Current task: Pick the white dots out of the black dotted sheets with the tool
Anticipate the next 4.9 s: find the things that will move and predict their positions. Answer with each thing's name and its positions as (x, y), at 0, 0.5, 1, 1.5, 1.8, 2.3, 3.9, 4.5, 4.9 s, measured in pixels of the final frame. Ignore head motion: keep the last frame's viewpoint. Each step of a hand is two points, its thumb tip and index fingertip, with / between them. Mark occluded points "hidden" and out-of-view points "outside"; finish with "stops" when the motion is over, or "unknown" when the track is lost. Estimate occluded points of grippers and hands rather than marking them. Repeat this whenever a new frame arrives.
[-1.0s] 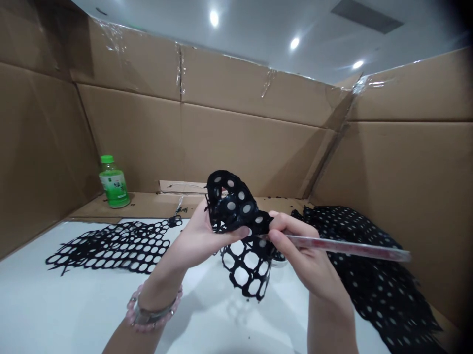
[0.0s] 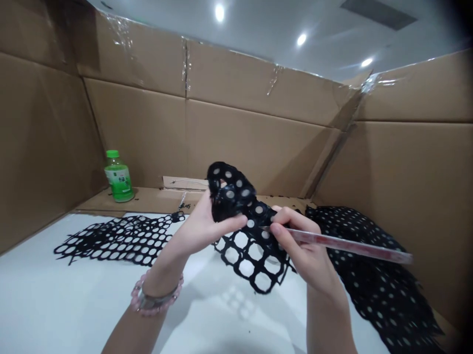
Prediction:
black perforated dotted sheet: (248, 224) (242, 213) (242, 205) (237, 211) (243, 215) (237, 205) (221, 200) (215, 296) (269, 245)
long red plastic-wrapped picking tool: (344, 246) (335, 242) (322, 285) (330, 243) (343, 250) (341, 259) (328, 255) (338, 231) (347, 230)
left hand: (249, 213)/(237, 192) (252, 219)/(241, 200) (247, 219)/(232, 197) (243, 208)/(233, 196) (250, 219)/(237, 189) (250, 216)/(237, 190) (246, 204)/(229, 184) (180, 193)/(239, 209) (259, 242)/(255, 229)
right hand: (269, 222)/(282, 243) (263, 223)/(277, 242) (257, 222)/(258, 237) (266, 220)/(274, 238) (271, 221)/(279, 240) (263, 222)/(273, 240) (261, 221)/(259, 234) (284, 222)/(290, 243) (273, 210)/(279, 233)

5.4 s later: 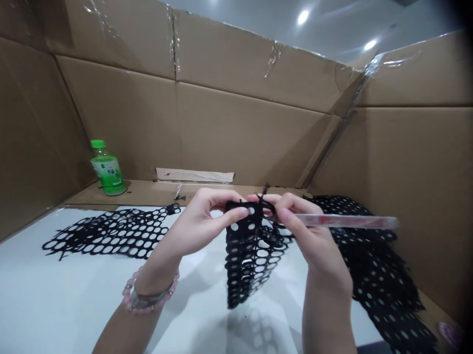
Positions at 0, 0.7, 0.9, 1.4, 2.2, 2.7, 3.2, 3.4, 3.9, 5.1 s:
black perforated dotted sheet: (250, 246) (246, 242) (246, 246) (240, 215) (261, 234) (323, 263) (298, 223) (293, 237) (277, 221) (263, 229)
long red plastic-wrapped picking tool: (341, 221) (343, 280) (345, 279) (335, 244) (338, 251) (412, 258) (368, 233) (345, 228) (359, 247) (336, 232)
left hand: (252, 208)/(248, 217) (248, 207)/(242, 217) (249, 205)/(247, 215) (244, 192)/(241, 202) (259, 199)/(264, 206) unknown
right hand: (276, 207)/(277, 225) (261, 211)/(267, 231) (262, 210)/(267, 229) (300, 183)/(292, 195) (268, 207)/(301, 208) (317, 220)/(356, 213) (305, 197)/(334, 198) (287, 199)/(317, 197) (283, 204)/(312, 203) (275, 206)/(299, 201)

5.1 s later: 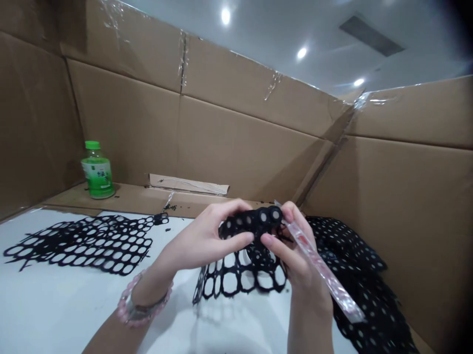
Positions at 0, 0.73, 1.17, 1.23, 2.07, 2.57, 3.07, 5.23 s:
black perforated dotted sheet: (248, 256) (280, 280) (293, 282) (297, 272) (267, 268) (302, 311) (311, 300) (292, 272)
long red plastic-wrapped picking tool: (321, 267) (405, 299) (360, 283) (360, 281) (314, 295) (440, 320) (397, 304) (367, 284)
left hand: (253, 230)/(251, 222) (241, 189)/(239, 200) unknown
right hand: (262, 232)/(287, 227) (328, 234)/(357, 244) (296, 239)/(319, 243) (298, 237)/(316, 243) (283, 238)/(311, 266) (349, 250)/(401, 277) (321, 228)/(338, 243) (305, 237)/(322, 233)

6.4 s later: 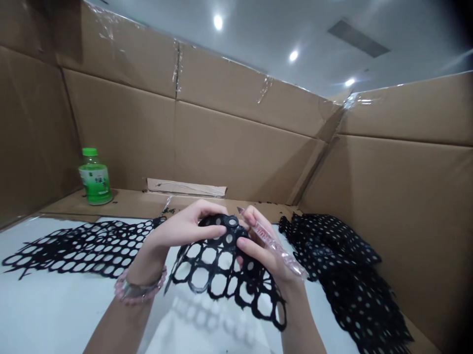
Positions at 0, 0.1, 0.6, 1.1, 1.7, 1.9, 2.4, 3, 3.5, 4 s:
black perforated dotted sheet: (228, 264) (239, 259) (296, 268) (281, 264) (269, 257) (275, 255) (306, 270) (261, 261) (288, 250) (296, 257)
long red plastic-wrapped picking tool: (275, 246) (283, 245) (361, 277) (331, 261) (325, 251) (320, 262) (366, 272) (330, 266) (340, 266) (349, 264)
left hand: (228, 229)/(223, 232) (232, 217)/(227, 214) (232, 200)/(230, 215) (262, 214)/(268, 237) (265, 225)/(254, 227) (264, 223)/(258, 231) (273, 241)/(273, 242) (274, 239)/(271, 244) (268, 220)/(260, 223) (271, 236)/(273, 237)
right hand: (236, 242)/(254, 228) (239, 231)/(261, 224) (296, 235)/(325, 235) (282, 235)/(301, 229) (268, 226)/(293, 227) (270, 228)/(300, 230) (305, 241)/(330, 241) (274, 234)/(297, 233) (285, 231)/(307, 232) (290, 240)/(309, 234)

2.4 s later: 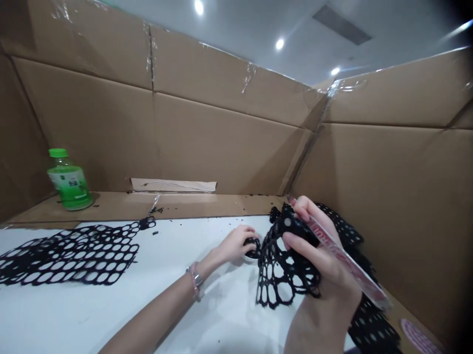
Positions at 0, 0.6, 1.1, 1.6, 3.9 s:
black perforated dotted sheet: (285, 258) (240, 253) (269, 239) (275, 246) (252, 256)
long red plastic-wrapped picking tool: (340, 254) (306, 252) (314, 250) (325, 248) (309, 231)
left hand: (260, 231)/(261, 232) (252, 229)/(253, 234) (249, 211)/(243, 214) (258, 227)/(261, 228) (237, 201)/(259, 220)
right hand: (284, 229)/(308, 226) (253, 225)/(276, 222) (263, 221)/(284, 220) (269, 230)/(288, 222) (269, 222)/(280, 210)

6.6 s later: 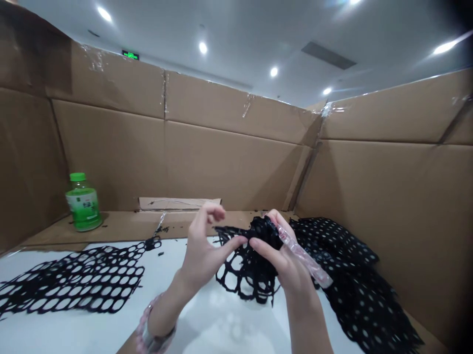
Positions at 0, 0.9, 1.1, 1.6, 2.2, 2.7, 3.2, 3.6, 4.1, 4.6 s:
black perforated dotted sheet: (251, 260) (281, 254) (270, 250) (251, 245) (252, 243) (251, 233) (307, 242) (287, 245) (263, 238) (253, 245)
long red plastic-wrapped picking tool: (305, 258) (329, 255) (311, 242) (286, 241) (290, 241) (292, 243) (362, 253) (328, 243) (303, 234) (286, 245)
left hand: (241, 233)/(229, 222) (255, 243)/(255, 241) (259, 235)/(263, 237) (247, 227)/(244, 231) (246, 226)/(239, 223) (237, 223)/(220, 202) (214, 211)/(204, 199) (265, 254)/(264, 251) (246, 223)/(249, 228) (241, 230)/(238, 244)
right hand: (247, 235)/(270, 232) (284, 233)/(300, 230) (269, 230)/(284, 226) (248, 235)/(269, 225) (249, 224)/(265, 227) (255, 224)/(279, 224) (301, 222)/(325, 227) (285, 228)/(306, 227) (264, 228)/(281, 226) (249, 238)/(268, 227)

